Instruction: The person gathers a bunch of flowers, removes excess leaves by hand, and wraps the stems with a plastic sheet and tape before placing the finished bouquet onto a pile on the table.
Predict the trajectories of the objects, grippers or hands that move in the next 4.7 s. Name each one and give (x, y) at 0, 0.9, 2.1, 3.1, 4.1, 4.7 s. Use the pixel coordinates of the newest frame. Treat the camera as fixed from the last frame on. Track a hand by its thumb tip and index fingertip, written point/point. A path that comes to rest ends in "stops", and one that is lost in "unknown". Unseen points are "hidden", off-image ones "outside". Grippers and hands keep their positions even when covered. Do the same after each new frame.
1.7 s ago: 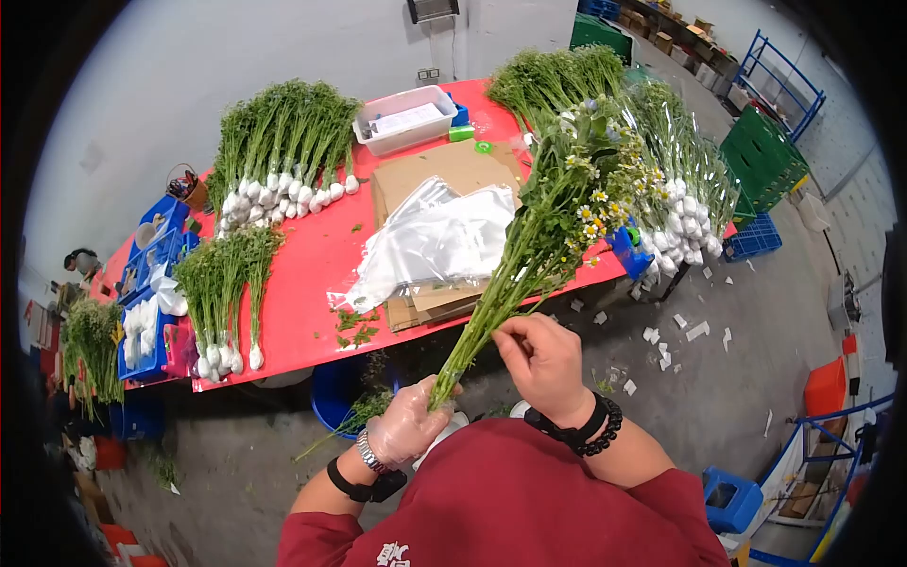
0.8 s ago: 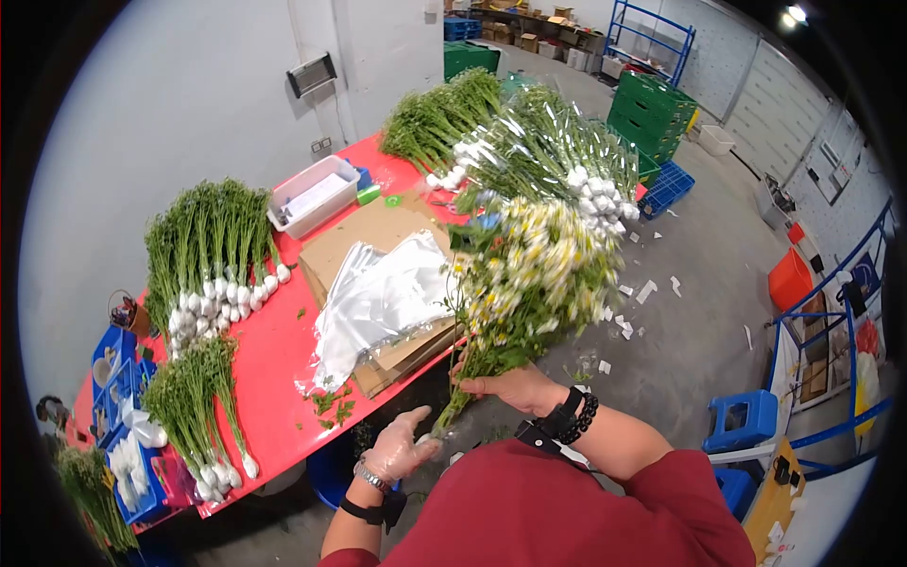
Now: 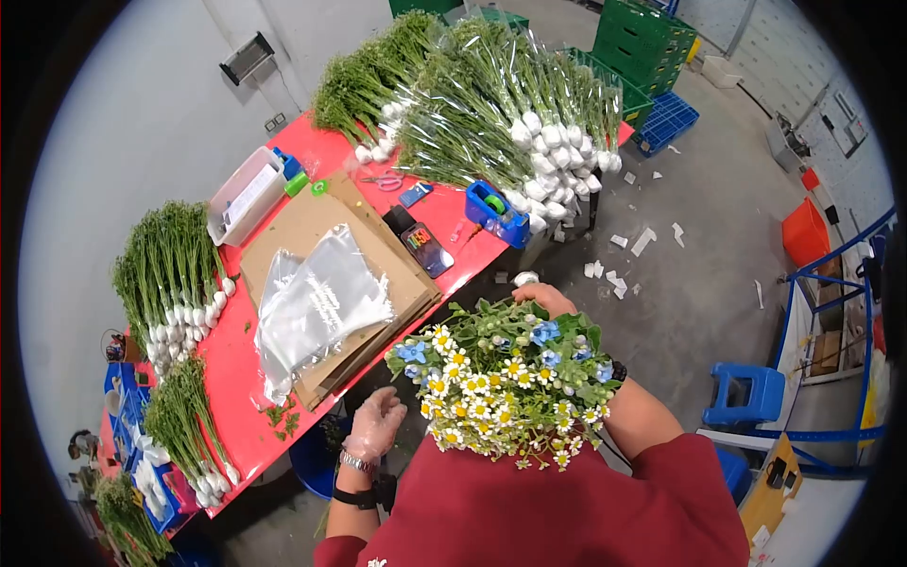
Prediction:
bouquet of daisies and blue flowers: (503, 380) (562, 174) (459, 163) (342, 173) (234, 176) (202, 184)
clear plastic sleeve: (320, 309) (320, 309) (327, 309) (314, 269) (305, 205) (280, 199)
left hand: (403, 409)/(393, 390) (380, 295)/(360, 296) (353, 282)/(356, 294) (277, 260)/(269, 261) (214, 220)/(201, 183) (159, 221)/(165, 183)
right hand: (522, 318)/(520, 298) (490, 231)/(492, 195) (445, 175)/(437, 177) (360, 180)/(336, 189) (269, 180)/(239, 160) (245, 139)/(223, 120)

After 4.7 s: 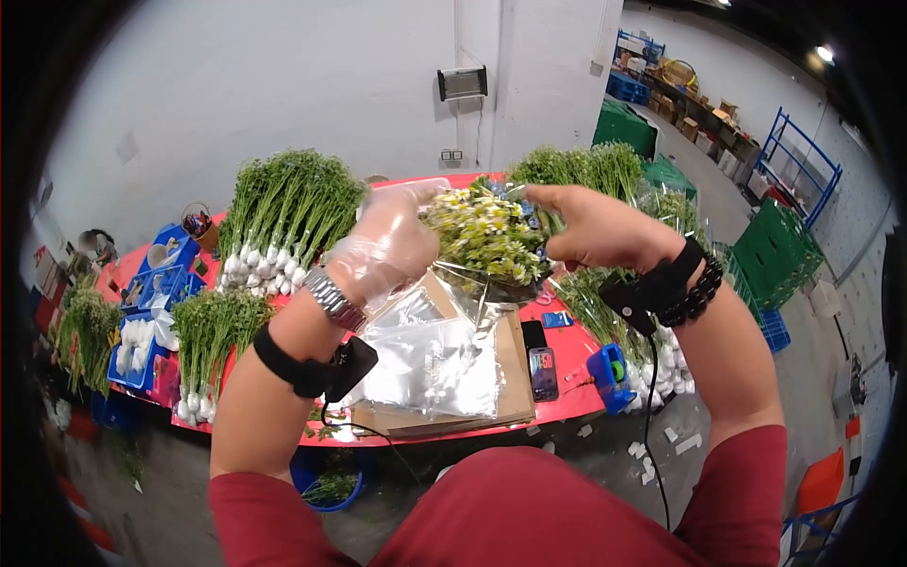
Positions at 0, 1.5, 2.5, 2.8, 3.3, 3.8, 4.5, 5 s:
bouquet of daisies and blue flowers: (485, 244) (577, 384) (638, 420) (604, 415) (619, 401) (649, 341) (675, 272) hidden
clear plastic sleeve: (485, 272) (574, 377) (628, 420) (590, 419) (608, 403) (643, 332) (674, 264) hidden
left hand: (421, 238)/(438, 199) (633, 410)/(632, 401) (662, 424)/(653, 425) (634, 406)/(629, 403) (641, 401)/(638, 398) (686, 384)/(691, 371) (509, 521)/(486, 521) (372, 507)/(365, 512)
right hand: (559, 251)/(527, 196) (634, 424)/(633, 416) (652, 397)/(651, 386) (632, 409)/(631, 412) (670, 391)/(661, 391) (681, 396)/(674, 388) (678, 285)/(686, 278) (620, 368)/(617, 362)

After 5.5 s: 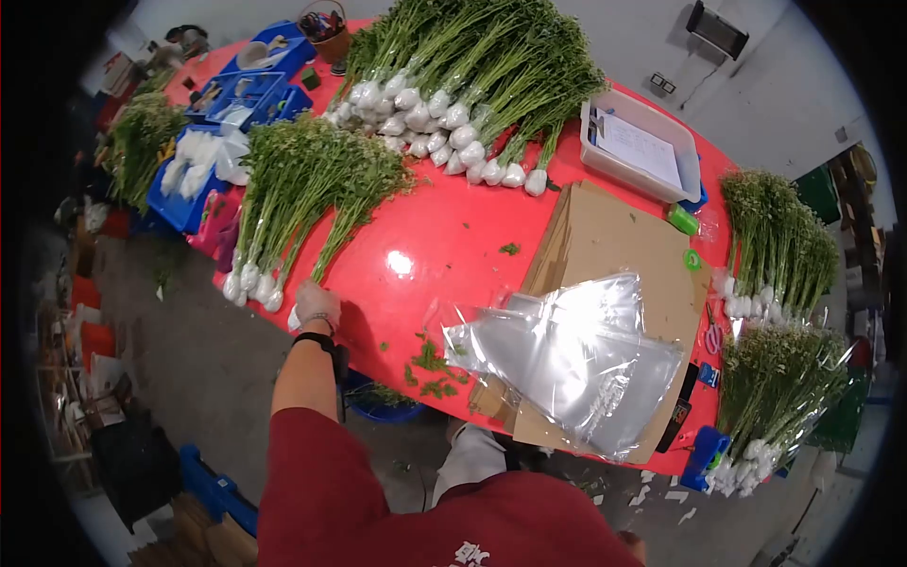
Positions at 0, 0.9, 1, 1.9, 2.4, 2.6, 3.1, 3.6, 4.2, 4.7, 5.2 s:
leafy bouquet of daisies: (347, 220) (518, 353) (580, 409) outside outside outside outside outside outside outside outside
left hand: (327, 293)/(312, 286) (439, 525)/(468, 501) outside/(503, 546) outside outside outside outside outside outside outside outside
right hand: (615, 537)/(618, 530) (597, 506)/(602, 488) (590, 526)/(595, 497) outside outside outside outside outside outside outside outside

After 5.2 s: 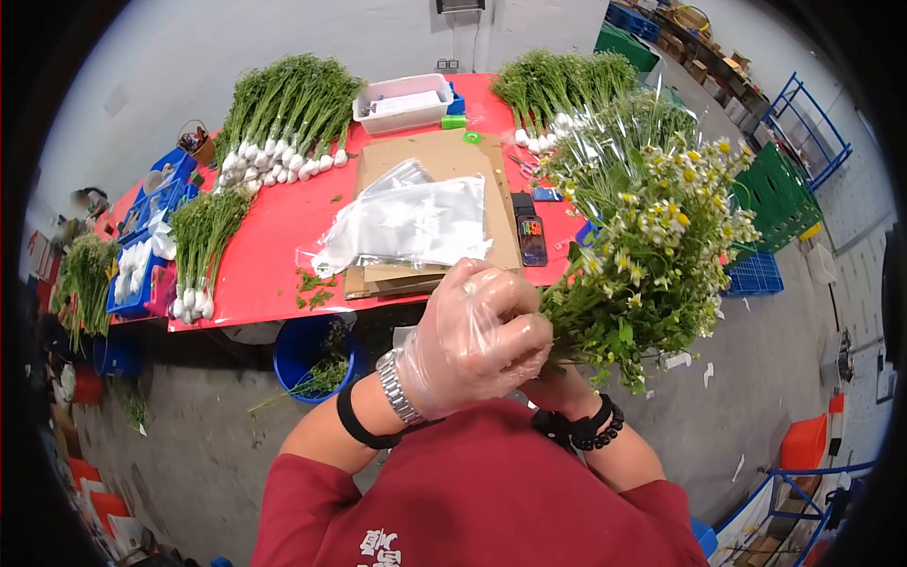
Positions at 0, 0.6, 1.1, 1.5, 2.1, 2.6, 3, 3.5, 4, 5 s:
leafy bouquet of daisies: (631, 276) (604, 288) (607, 296) (612, 338) (656, 359) (654, 348) (594, 225) (517, 284) (501, 290) (482, 324)
left hand: (536, 348)/(541, 339) (403, 311)/(400, 309) (407, 375)/(397, 337) (438, 382)/(439, 347) (561, 393)/(599, 366) (542, 357)/(556, 338) (496, 274)/(497, 267) (461, 297)/(469, 291) (511, 355)/(522, 329) (461, 327)/(452, 311)
right hand: (495, 372)/(496, 341) (486, 367)/(481, 335) (485, 374)/(480, 343) (506, 369)/(501, 349) (542, 384)/(519, 352) (543, 381)/(527, 341) (588, 362)/(566, 330) (568, 371)/(543, 379) (551, 373)/(530, 373) (534, 373)/(520, 388)

